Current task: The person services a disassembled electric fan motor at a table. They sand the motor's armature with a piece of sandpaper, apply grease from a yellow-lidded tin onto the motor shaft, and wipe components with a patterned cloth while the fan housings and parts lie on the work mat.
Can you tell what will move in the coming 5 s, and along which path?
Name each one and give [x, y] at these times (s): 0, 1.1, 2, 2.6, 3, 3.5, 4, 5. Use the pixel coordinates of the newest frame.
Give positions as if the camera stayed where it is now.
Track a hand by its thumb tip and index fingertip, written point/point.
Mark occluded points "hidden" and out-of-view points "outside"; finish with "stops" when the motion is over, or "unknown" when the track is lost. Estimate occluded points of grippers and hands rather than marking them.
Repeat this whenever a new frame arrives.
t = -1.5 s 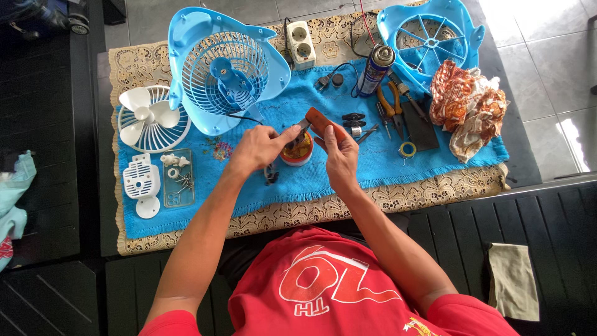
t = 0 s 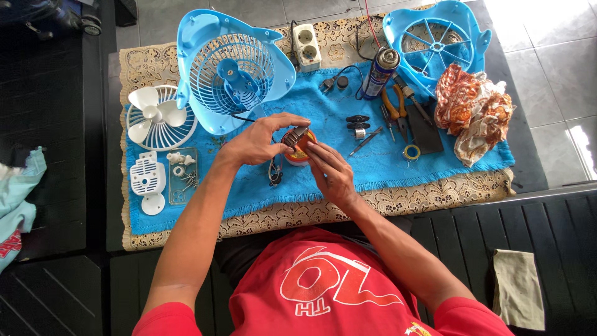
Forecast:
right hand: [310, 160]/[306, 148] [308, 154]/[303, 141] [300, 146]/[292, 136] [300, 152]/[296, 148] [306, 149]/[303, 134] [322, 160]/[316, 143] [307, 159]/[306, 145] [314, 158]/[304, 147]

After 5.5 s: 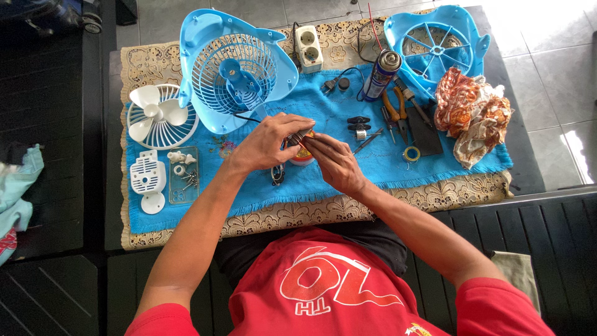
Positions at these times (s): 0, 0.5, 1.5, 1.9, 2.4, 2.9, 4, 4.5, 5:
right hand: [318, 156]/[306, 143] [313, 157]/[300, 140] [306, 152]/[296, 136] [305, 152]/[295, 133] [300, 148]/[291, 138] [317, 159]/[301, 143] [302, 151]/[292, 133] [320, 161]/[302, 142] [306, 150]/[296, 136]

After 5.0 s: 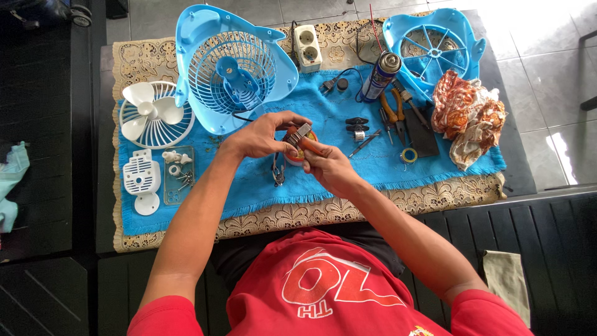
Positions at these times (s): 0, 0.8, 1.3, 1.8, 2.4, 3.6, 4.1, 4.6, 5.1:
right hand: [304, 150]/[294, 137] [301, 149]/[292, 136] [315, 156]/[297, 143] [301, 148]/[291, 138] [306, 154]/[292, 136] [302, 148]/[292, 135] [313, 158]/[296, 141] [302, 151]/[291, 141] [310, 160]/[294, 139]

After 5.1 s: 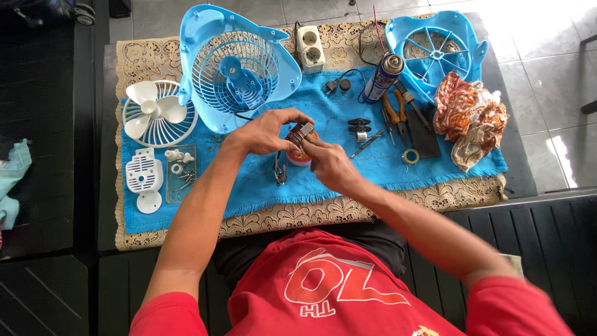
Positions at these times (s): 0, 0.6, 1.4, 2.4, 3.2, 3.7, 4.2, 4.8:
right hand: [312, 160]/[297, 139] [318, 164]/[300, 140] [315, 161]/[298, 135] [313, 155]/[295, 139] [307, 151]/[298, 138] [315, 160]/[296, 146] [309, 156]/[295, 140] [306, 149]/[295, 136]

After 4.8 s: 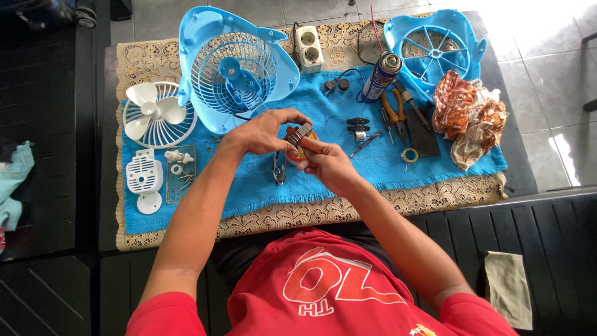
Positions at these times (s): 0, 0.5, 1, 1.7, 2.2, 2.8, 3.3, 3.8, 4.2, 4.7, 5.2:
right hand: [305, 149]/[294, 136] [313, 159]/[295, 139] [304, 148]/[292, 138] [313, 157]/[294, 145] [307, 148]/[297, 135] [302, 149]/[293, 150] [306, 151]/[293, 143] [301, 147]/[289, 137] stops

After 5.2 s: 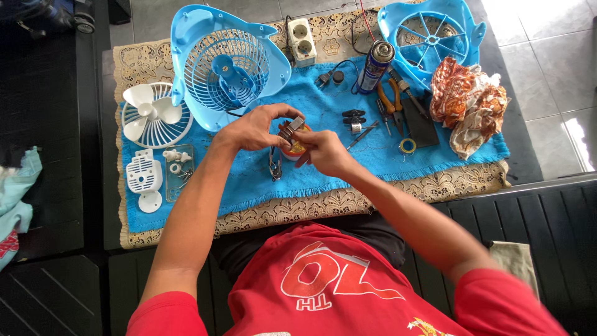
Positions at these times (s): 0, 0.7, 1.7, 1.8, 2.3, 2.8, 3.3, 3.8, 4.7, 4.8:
right hand: [299, 146]/[284, 134] [307, 144]/[297, 132] [299, 144]/[289, 132] [306, 145]/[291, 131] [296, 138]/[285, 132] [302, 147]/[287, 131] [303, 146]/[288, 133] [301, 145]/[288, 137] [303, 141]/[295, 132] [300, 146]/[288, 132]

